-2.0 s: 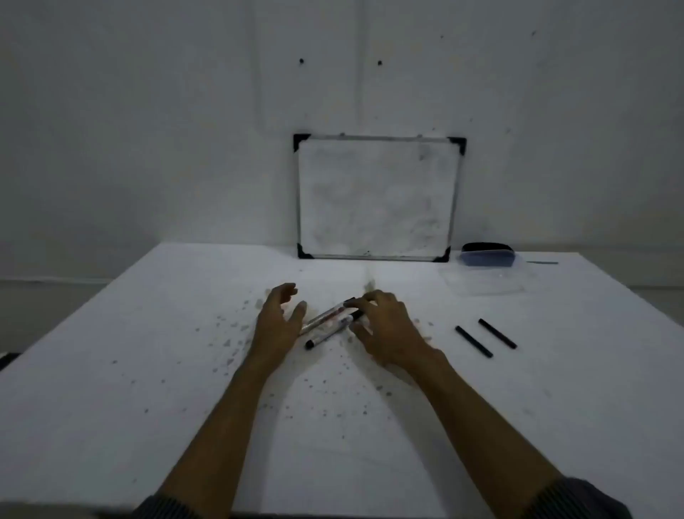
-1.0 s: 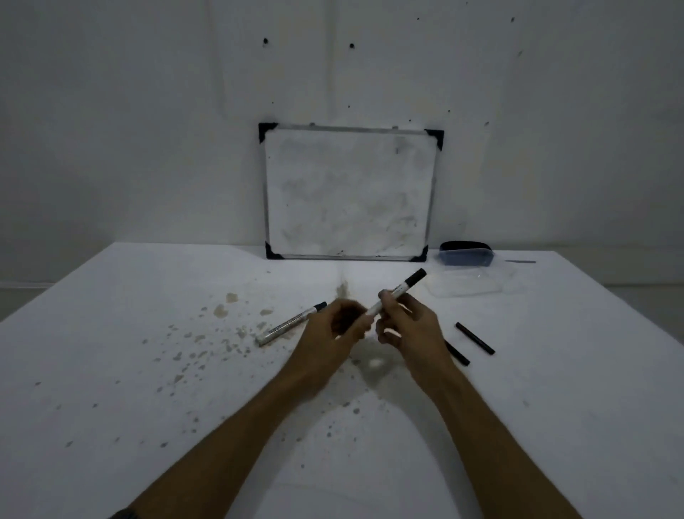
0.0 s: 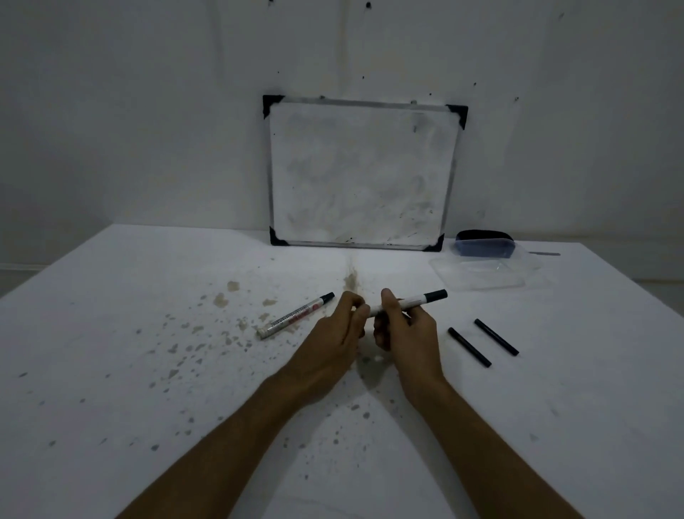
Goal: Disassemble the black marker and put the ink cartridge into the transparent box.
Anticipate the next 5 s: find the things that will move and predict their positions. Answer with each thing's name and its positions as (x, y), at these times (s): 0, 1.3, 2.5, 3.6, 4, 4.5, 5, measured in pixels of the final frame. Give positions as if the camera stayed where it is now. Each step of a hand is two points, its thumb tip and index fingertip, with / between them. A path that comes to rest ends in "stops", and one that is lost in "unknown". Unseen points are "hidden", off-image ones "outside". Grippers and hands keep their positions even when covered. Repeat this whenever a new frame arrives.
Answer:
white marker with black cap: (404, 304) (402, 306) (413, 292) (412, 298) (406, 297) (386, 322) (398, 335)
black ink cartridge: hidden hidden hidden hidden (344, 300) (370, 315) (437, 292)
left hand: (366, 305)/(371, 318) (349, 295)/(357, 331) (332, 301)/(362, 301) (357, 305)/(368, 313) (340, 300)/(353, 303) (365, 314)/(367, 310) (409, 254)/(417, 260)
right hand: (386, 292)/(374, 314) (379, 296)/(369, 316) (382, 290)/(378, 298) (390, 287)/(381, 302) (401, 303)/(398, 320) (388, 333)/(395, 294) (445, 301)/(445, 293)

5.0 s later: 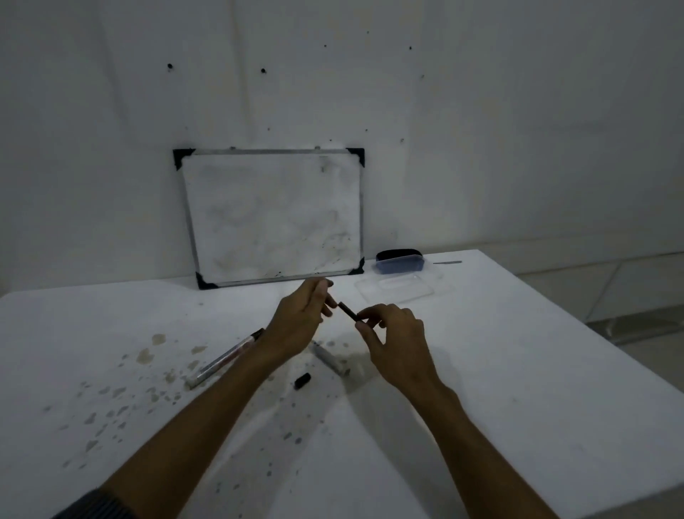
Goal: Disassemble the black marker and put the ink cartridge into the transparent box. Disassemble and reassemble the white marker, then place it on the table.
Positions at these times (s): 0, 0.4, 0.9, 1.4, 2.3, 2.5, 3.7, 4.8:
white marker with black cap: (326, 356) (326, 356) (326, 356) (326, 356) (301, 344) (288, 344) (294, 352) (291, 344)
black ink cartridge: (351, 314) (394, 265) (384, 284) stops
black ink cartridge: (388, 356) (388, 356) (388, 356) (388, 356) (388, 356) (379, 353) (339, 337) hidden
left hand: (323, 284)/(332, 288) (362, 309)/(339, 288) (362, 310)/(340, 285) (332, 314)/(328, 306) (308, 344)/(304, 335) (296, 338)/(295, 331) (297, 350)/(300, 342) (291, 341)/(297, 339)
right hand: (359, 321)/(359, 313) (403, 270)/(403, 269) (393, 285)/(400, 280) (349, 311)/(350, 308) (381, 345)/(390, 340) (378, 351)/(388, 350) (346, 335)/(338, 332) (338, 331)/(324, 326)

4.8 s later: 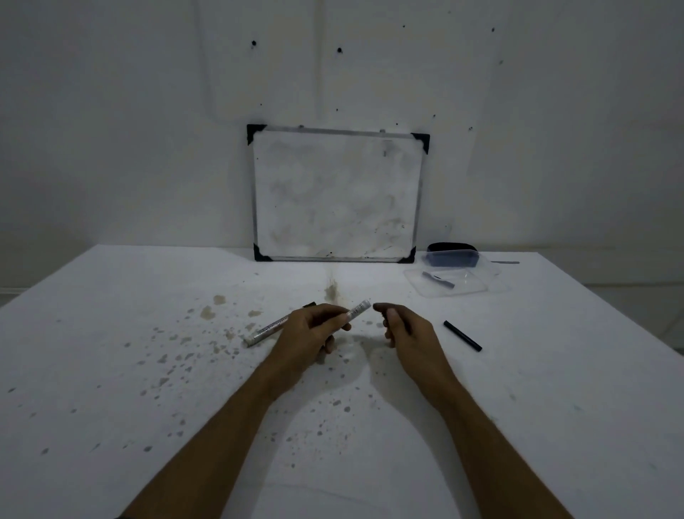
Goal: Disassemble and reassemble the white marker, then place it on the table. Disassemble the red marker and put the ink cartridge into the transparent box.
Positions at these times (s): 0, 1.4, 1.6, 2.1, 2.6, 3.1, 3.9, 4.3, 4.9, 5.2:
white marker with black cap: (344, 318) (349, 326) (347, 328) (350, 320) (360, 289) (354, 273) (354, 279) stops
silver marker with red label: (275, 326) (275, 326) (275, 326) (275, 326) (275, 326) (275, 326) (282, 318) (335, 325) (330, 333) (330, 337)
small black end cap: hidden (378, 314) (375, 316) (350, 276) (345, 260) hidden hidden hidden hidden hidden
left hand: (345, 315)/(350, 313) (345, 315)/(350, 337) (342, 316)/(354, 336) (351, 304)/(360, 303) (326, 268)/(322, 270) (277, 302)/(271, 288) (244, 286)/(254, 285) (319, 311)/(325, 310) (320, 307)/(312, 343) (323, 316)/(320, 340)
right hand: (392, 311)/(377, 305) (384, 311)/(380, 302) (381, 315)/(375, 307) (366, 312)/(378, 300) (361, 295)/(368, 299) (352, 278)/(363, 285) (290, 317)/(293, 313) (349, 323)/(343, 320) (333, 331)/(331, 333) (334, 331)/(327, 350)

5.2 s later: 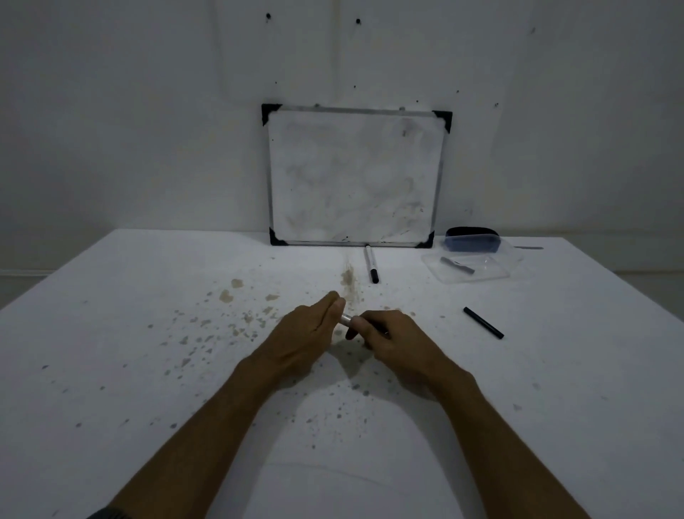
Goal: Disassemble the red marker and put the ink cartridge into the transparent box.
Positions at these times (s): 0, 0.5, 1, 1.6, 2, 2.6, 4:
silver marker with red label: (348, 322) (348, 324) (353, 319) (372, 307) (386, 332) (368, 353) (435, 309)
small silver end plug: hidden hidden (312, 304) (336, 317) stops
left hand: (341, 301)/(338, 325) (335, 297)/(333, 322) (295, 287)/(297, 309) (338, 304)/(330, 314) (361, 284)/(370, 295) (392, 310)/(405, 328) (400, 299)/(436, 307)
right hand: (352, 316)/(345, 335) (350, 317)/(345, 338) (346, 315)/(347, 311) (371, 302)/(368, 296) (377, 300)/(388, 291) (474, 328)/(482, 316) (430, 310)/(429, 309)

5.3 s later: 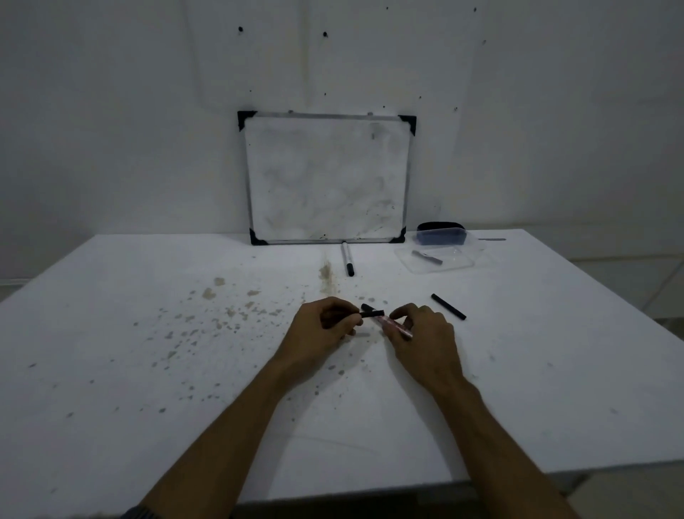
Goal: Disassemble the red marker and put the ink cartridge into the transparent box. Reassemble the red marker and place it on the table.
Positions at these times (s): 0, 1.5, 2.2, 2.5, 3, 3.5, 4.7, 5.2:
silver marker with red label: (392, 324) (390, 348) (394, 336) (393, 337) (363, 310) (341, 283) (349, 312) (304, 307)
black ink cartridge: (449, 306) (449, 306) (449, 306) (449, 306) (449, 306) (387, 262) (373, 285) hidden
black ink cartridge: (367, 315) (425, 257) stops
left hand: (358, 314)/(359, 312) (410, 281)/(397, 262) (393, 273)/(398, 266) (388, 342)/(410, 293) (369, 307)/(369, 300) (344, 281)/(350, 265) (354, 298)/(365, 299) (317, 275)/(331, 276)
right hand: (385, 322)/(392, 315) (442, 257)/(449, 248) (396, 341)/(408, 325) (409, 334)/(405, 329) (453, 311)/(467, 305) (397, 267)/(397, 264) (384, 272)/(385, 264) (369, 278)/(358, 272)

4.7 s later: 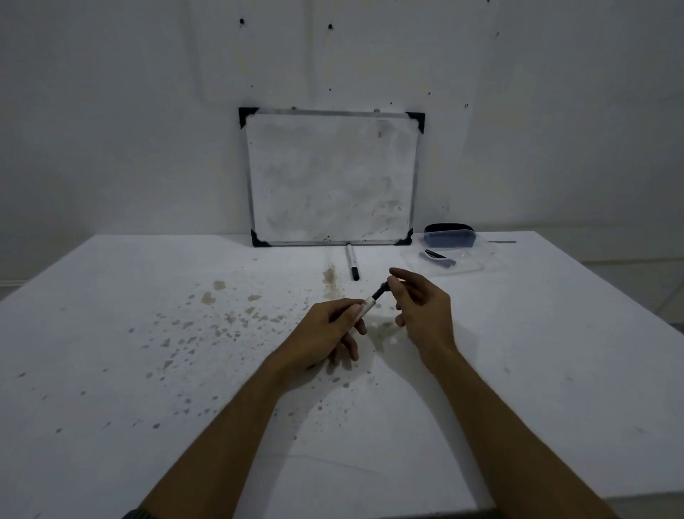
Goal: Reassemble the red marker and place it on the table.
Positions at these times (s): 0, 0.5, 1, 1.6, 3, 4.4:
silver marker with red label: (354, 318) (307, 313) (282, 319) (313, 332) (308, 335) (373, 266)
small silver end plug: hidden hidden (321, 319) (340, 286) (331, 294) hidden
left hand: (361, 306)/(372, 306) (322, 281)/(336, 282) (287, 285)/(298, 283) (331, 303)/(336, 292) (317, 301)/(335, 304) (328, 284)/(324, 269)
right hand: (392, 278)/(393, 270) (377, 285)/(365, 278) (304, 319)/(310, 306) (344, 273)/(338, 283) (336, 289)/(326, 290) (372, 261)/(374, 265)

